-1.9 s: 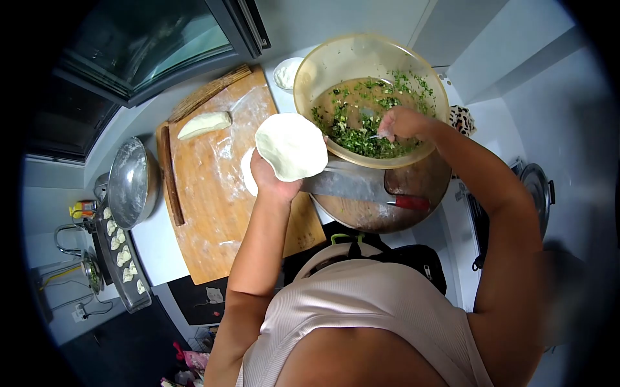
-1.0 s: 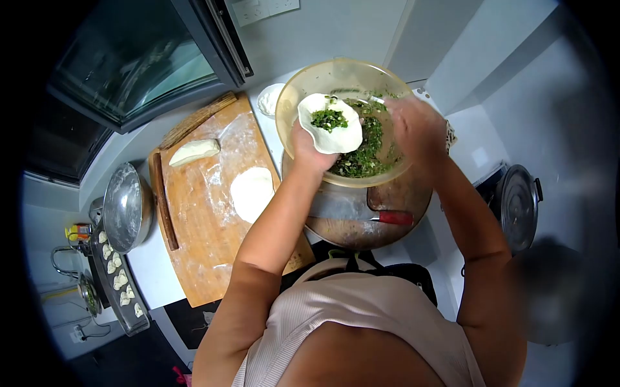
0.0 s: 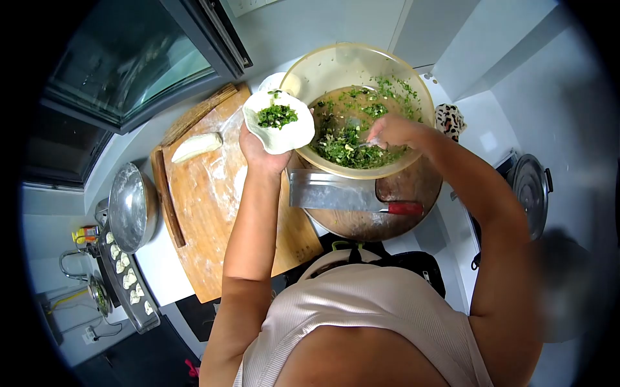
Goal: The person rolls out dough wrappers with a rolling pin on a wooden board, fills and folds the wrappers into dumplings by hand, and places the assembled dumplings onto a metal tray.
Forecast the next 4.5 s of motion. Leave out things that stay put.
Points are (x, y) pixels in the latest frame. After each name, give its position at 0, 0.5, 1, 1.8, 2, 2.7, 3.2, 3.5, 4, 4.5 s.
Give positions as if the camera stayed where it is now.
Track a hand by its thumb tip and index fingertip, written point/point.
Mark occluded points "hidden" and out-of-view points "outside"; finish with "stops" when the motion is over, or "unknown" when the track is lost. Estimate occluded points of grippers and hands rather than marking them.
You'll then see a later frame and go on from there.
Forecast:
white dough wrapper / dumpling: (278, 121) (332, 111) (335, 107) (278, 124) (276, 123) (329, 111) (340, 109) (326, 113) (307, 127) (327, 129)
metal spoon: (361, 145) (357, 91) (348, 87) (354, 146) (353, 146) (359, 86) (357, 106) (371, 79) (356, 152) hidden
left hand: (254, 109)/(271, 90) (304, 97)/(322, 80) (307, 94)/(326, 77) (253, 116)/(272, 93) (250, 116)/(269, 93) (301, 97)/(320, 78) (312, 95)/(329, 80) (298, 99)/(315, 83) (280, 114)/(294, 95) (298, 114)/(318, 98)
right hand: (379, 142)/(370, 142) (383, 102)/(376, 95) (387, 106)/(378, 95) (365, 146)/(359, 146) (361, 147)/(355, 145) (385, 94)/(380, 89) (387, 128)/(375, 112) (406, 107)/(398, 91) (372, 150)/(376, 150) (345, 115)/(338, 103)

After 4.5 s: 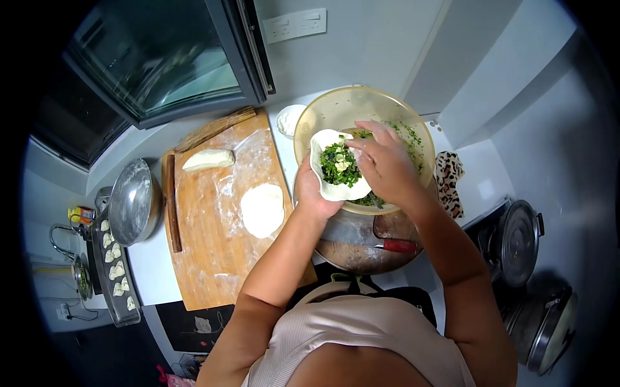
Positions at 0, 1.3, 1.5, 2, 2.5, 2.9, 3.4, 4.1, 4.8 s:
white dough wrapper / dumpling: (339, 165) (181, 263) (153, 283) (140, 296) (151, 278) (161, 270) (167, 270) (164, 273) (157, 261)
left hand: (316, 148)/(335, 136) (169, 249)/(182, 234) (143, 271)/(152, 259) (130, 283)/(138, 272) (137, 272)/(145, 252) (145, 266)/(158, 244) (150, 261)/(168, 243) (148, 262)/(166, 248) (155, 264)/(157, 243)
right hand: (359, 155)/(353, 143) (191, 262)/(179, 262) (150, 276)/(144, 274) (133, 283)/(127, 278) (164, 270)/(157, 259) (176, 255)/(172, 248) (180, 249)/(172, 241) (172, 259)/(163, 250) (162, 260)/(155, 250)

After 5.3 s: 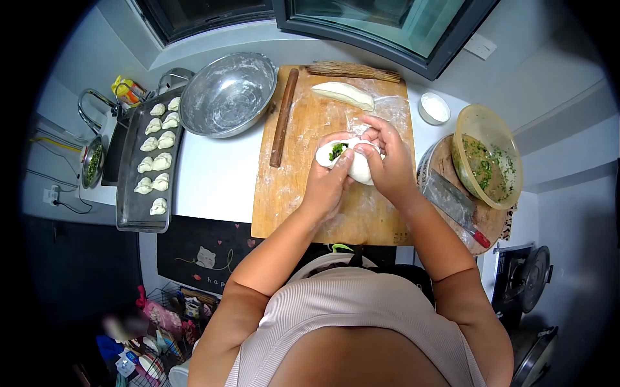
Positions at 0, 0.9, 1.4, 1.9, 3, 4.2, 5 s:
white dough wrapper / dumpling: (349, 160) (341, 159) (340, 158) (336, 159) (337, 158) (318, 185) (321, 179)
left hand: (351, 153)/(349, 138) (348, 166)/(338, 122) (342, 158)/(340, 124) (345, 159)/(340, 134) (339, 159)/(329, 135) (322, 187)/(315, 166) (318, 181)/(312, 172)
right hand: (365, 146)/(361, 137) (340, 154)/(337, 143) (341, 141)/(340, 132) (336, 152)/(329, 138) (347, 152)/(358, 101) (321, 190)/(318, 167) (325, 170)/(319, 165)

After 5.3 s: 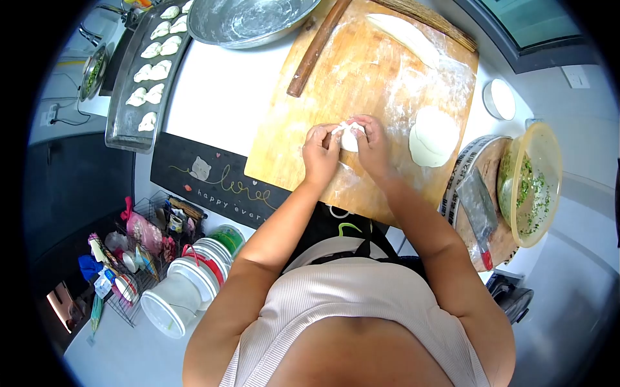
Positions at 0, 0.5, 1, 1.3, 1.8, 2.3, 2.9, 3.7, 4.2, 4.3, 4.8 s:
white dough wrapper / dumpling: (349, 136) (349, 137) (345, 136) (353, 135) (352, 139) (346, 139) (345, 138) (122, 124) (131, 123) stops
left hand: (338, 135)/(337, 128) (338, 133)/(331, 113) (348, 143)/(341, 117) (352, 135)/(354, 113) (347, 136)/(357, 131) (347, 155)/(345, 116) (341, 158)/(341, 117) (122, 133)/(120, 116) (99, 116)/(103, 112) (105, 107)/(116, 95) (250, 16)/(320, 39)
right hand: (353, 131)/(352, 122) (352, 130)/(351, 124) (349, 130)/(344, 124) (364, 146)/(372, 117) (364, 141)/(364, 137) (352, 142)/(353, 132) (346, 151)/(349, 113) (124, 132)/(128, 114) (124, 101)/(127, 99) (123, 77)/(123, 65) (344, 102)/(380, 73)

